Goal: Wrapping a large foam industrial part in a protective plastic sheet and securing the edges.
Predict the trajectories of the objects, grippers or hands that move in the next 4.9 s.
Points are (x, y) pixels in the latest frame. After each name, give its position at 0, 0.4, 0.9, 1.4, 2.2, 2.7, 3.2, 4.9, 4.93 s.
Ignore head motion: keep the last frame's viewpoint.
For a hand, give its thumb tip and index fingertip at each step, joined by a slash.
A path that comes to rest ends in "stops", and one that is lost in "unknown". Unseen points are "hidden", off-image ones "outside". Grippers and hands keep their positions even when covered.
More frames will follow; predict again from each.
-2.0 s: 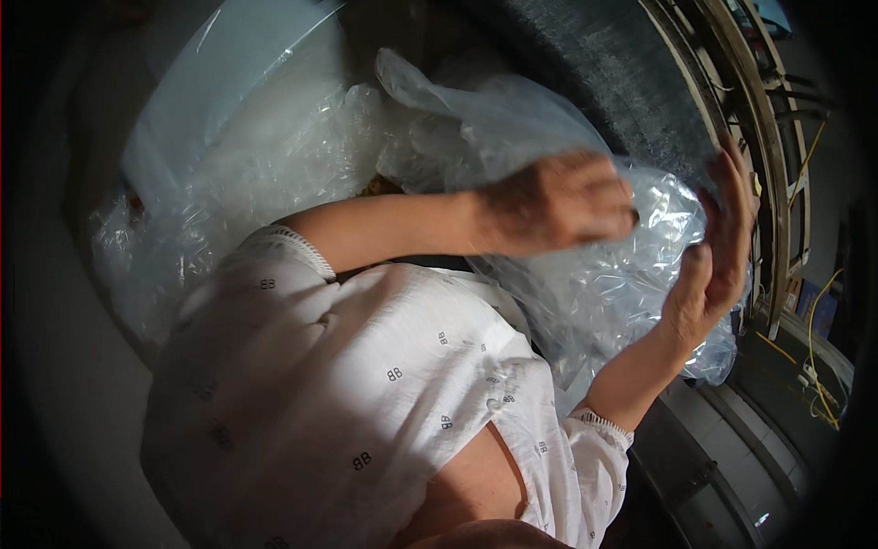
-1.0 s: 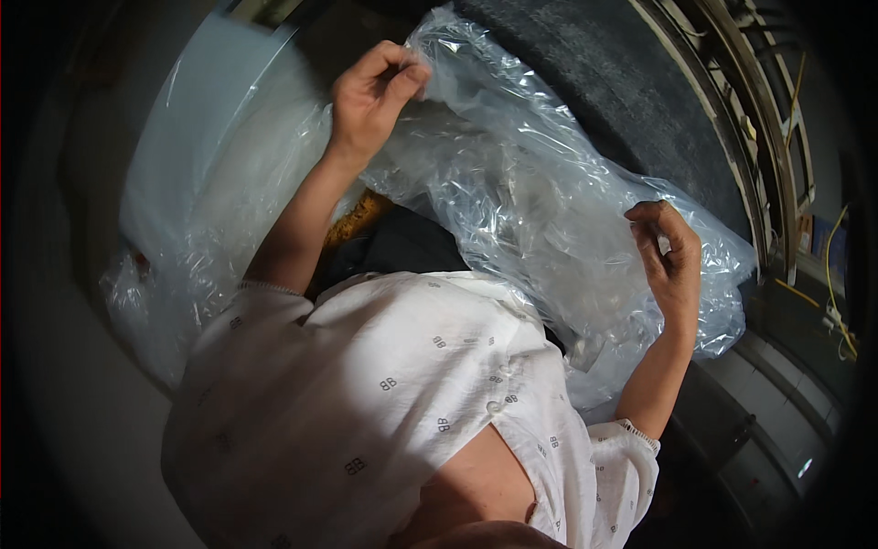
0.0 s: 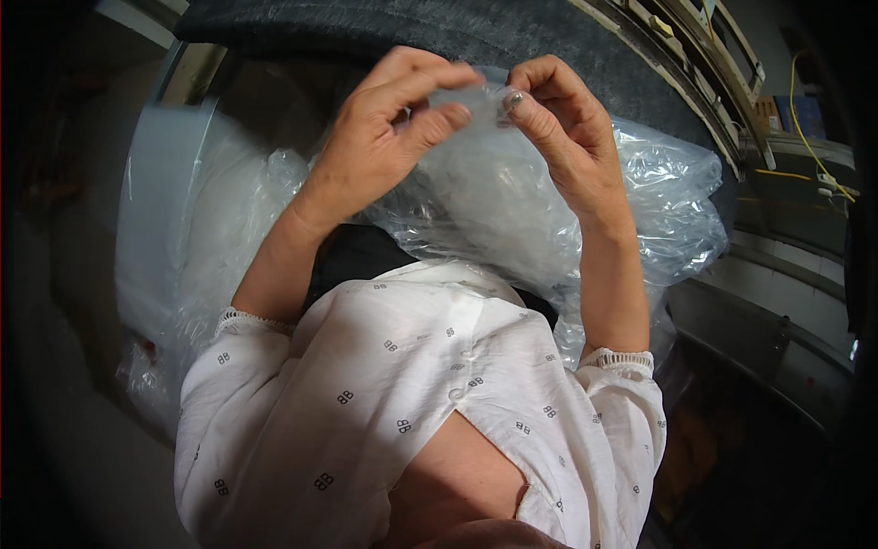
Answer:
large clear plastic sheet: (521, 206) (534, 191) (541, 189) (535, 185) (544, 190) (551, 189) (556, 190) (559, 179) (558, 178)
left hand: (470, 115)/(464, 89) (476, 89)/(479, 95) (501, 81)/(491, 66) (477, 42)/(479, 41) (444, 153)/(456, 145) (501, 203)/(517, 183) (499, 110)/(486, 94) (488, 38)/(484, 47) (486, 36)/(483, 45)
right hand: (509, 106)/(511, 101) (559, 84)/(539, 91) (535, 101)/(540, 83) (549, 72)/(532, 60) (557, 94)/(581, 82) (583, 107)/(604, 104) (580, 122)/(606, 118) (594, 57)/(582, 52) (580, 61)/(573, 54)

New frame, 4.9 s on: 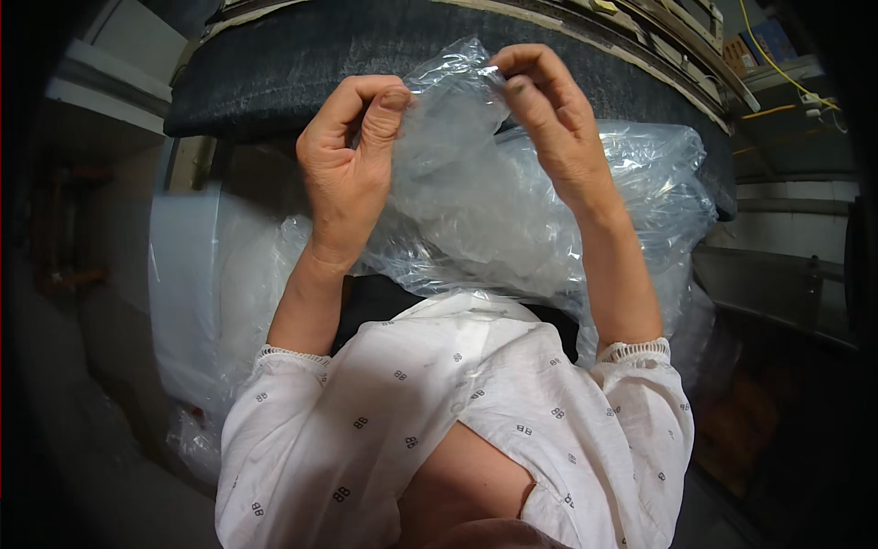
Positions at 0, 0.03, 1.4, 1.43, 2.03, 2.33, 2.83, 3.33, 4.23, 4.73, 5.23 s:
large clear plastic sheet: (508, 203) (507, 202) (509, 204) (509, 203) (509, 207) (507, 206) (506, 206) (504, 205) (530, 216) (528, 219) (546, 207)
left hand: (406, 96)/(409, 103) (404, 96)/(408, 102) (456, 86)/(456, 80) (457, 87)/(454, 81) (453, 97)/(458, 93) (449, 91)/(453, 81) (470, 115)/(459, 93) (459, 103)/(462, 82) (505, 146)/(521, 121) (494, 166)/(501, 131) (520, 212)/(533, 176)
right hand: (506, 77)/(501, 73) (495, 85)/(495, 78) (500, 92)/(503, 78) (505, 90)/(510, 77) (504, 99)/(487, 98) (503, 99)/(486, 97) (490, 104)/(490, 91) (478, 106)/(485, 78) (532, 131)/(525, 127) (556, 133)/(543, 127) (612, 113)/(606, 105)

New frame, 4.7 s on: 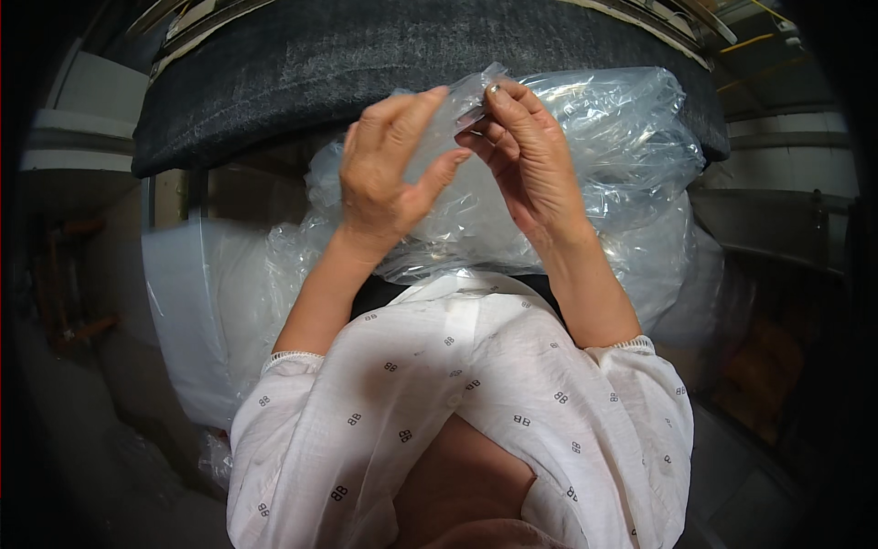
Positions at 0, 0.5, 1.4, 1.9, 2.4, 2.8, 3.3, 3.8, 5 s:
large clear plastic sheet: (491, 192) (502, 178) (500, 154) (496, 140) (495, 139) (498, 137) (501, 132) (478, 164) (371, 160)
left hand: (447, 143)/(444, 105) (476, 188)/(481, 146) outside outside outside outside outside/(443, 6) (394, 4)/(369, 9) (272, 62)/(297, 49)
right hand: (503, 94)/(490, 91) (559, 60)/(551, 53) outside outside outside outside outside (455, 25)/(437, 31) (359, 76)/(392, 73)

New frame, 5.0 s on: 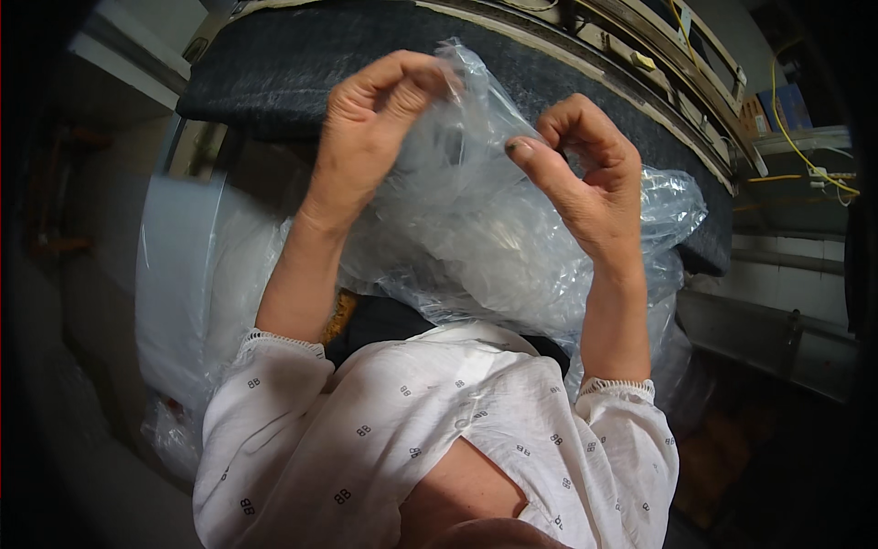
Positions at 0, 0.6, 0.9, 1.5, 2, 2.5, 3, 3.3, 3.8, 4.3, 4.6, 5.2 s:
large clear plastic sheet: (501, 226) (479, 222) (478, 223) (499, 244) (541, 241) (540, 253) (585, 283) (621, 305) (590, 252) (523, 236) (531, 227) (532, 222)
left hand: (442, 85)/(459, 82) (396, 93)/(384, 73) (457, 201)/(434, 180) (135, 69)/(141, 64) (552, 122)/(550, 76) outside (527, 109)/(532, 81) (638, 273)/(638, 263) (353, 10)/(347, 6) outside outside (184, 46)/(176, 42)
right hand: (520, 148)/(544, 157) (513, 175)/(546, 177) (502, 169)/(536, 172) (642, 272)/(643, 276) (663, 295)/(667, 292) (653, 277)/(653, 271) (700, 293)/(694, 289) (732, 274)/(723, 280) (702, 243)/(702, 237) (681, 268)/(675, 272) (707, 260)/(705, 255) (723, 291)/(719, 291)

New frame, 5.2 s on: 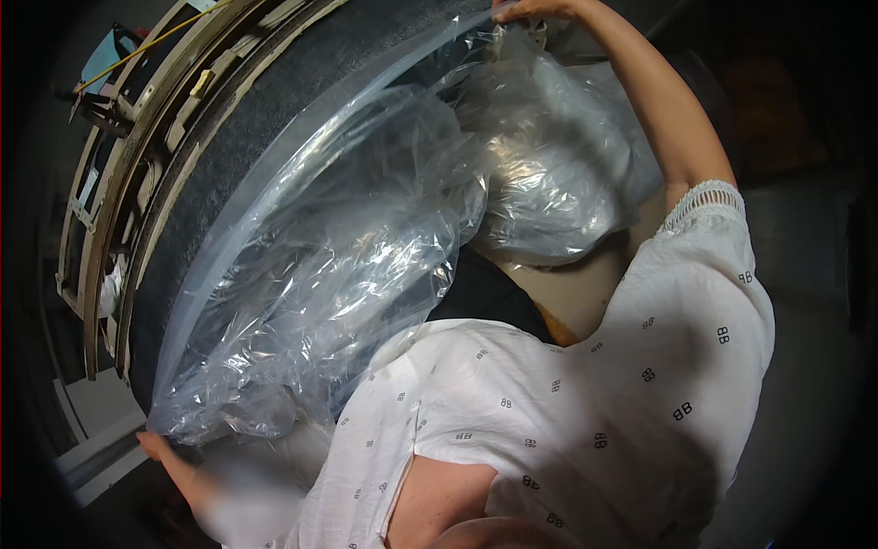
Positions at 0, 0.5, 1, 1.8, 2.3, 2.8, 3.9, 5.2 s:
large clear plastic sheet: (329, 247) (335, 266) (338, 266) (326, 212) (291, 280) (287, 316) (328, 241) (348, 232)
left hand: (142, 425)/(137, 429) (233, 262)/(221, 241) (246, 238)/(250, 234) (161, 424)/(167, 426) (139, 384)/(140, 384) (132, 368)/(134, 367) (135, 399)/(137, 402) (150, 435)/(151, 438)
right hand: (502, 19)/(504, 23) outside (518, 25)/(517, 19) outside outside (158, 316)/(163, 295) outside (444, 6)/(446, 11)

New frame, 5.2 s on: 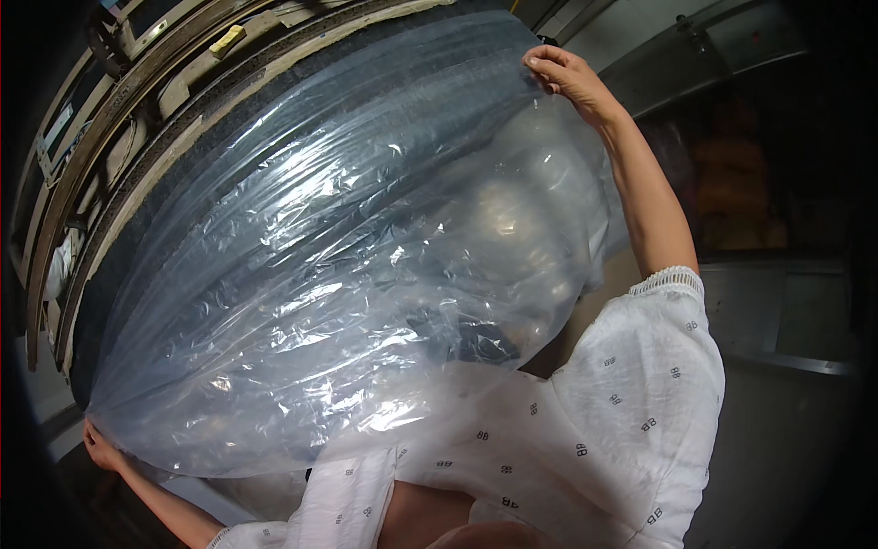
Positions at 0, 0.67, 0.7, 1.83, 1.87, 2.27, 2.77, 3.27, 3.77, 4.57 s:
large clear plastic sheet: (357, 261) (304, 281) (300, 282) (268, 286) (259, 292) (233, 300) (233, 288) (224, 322) (241, 310) (229, 296)
right hand: (530, 61)/(526, 65) (449, 38)/(450, 34) (445, 35)/(448, 32) outside outside outside outside outside outside outside

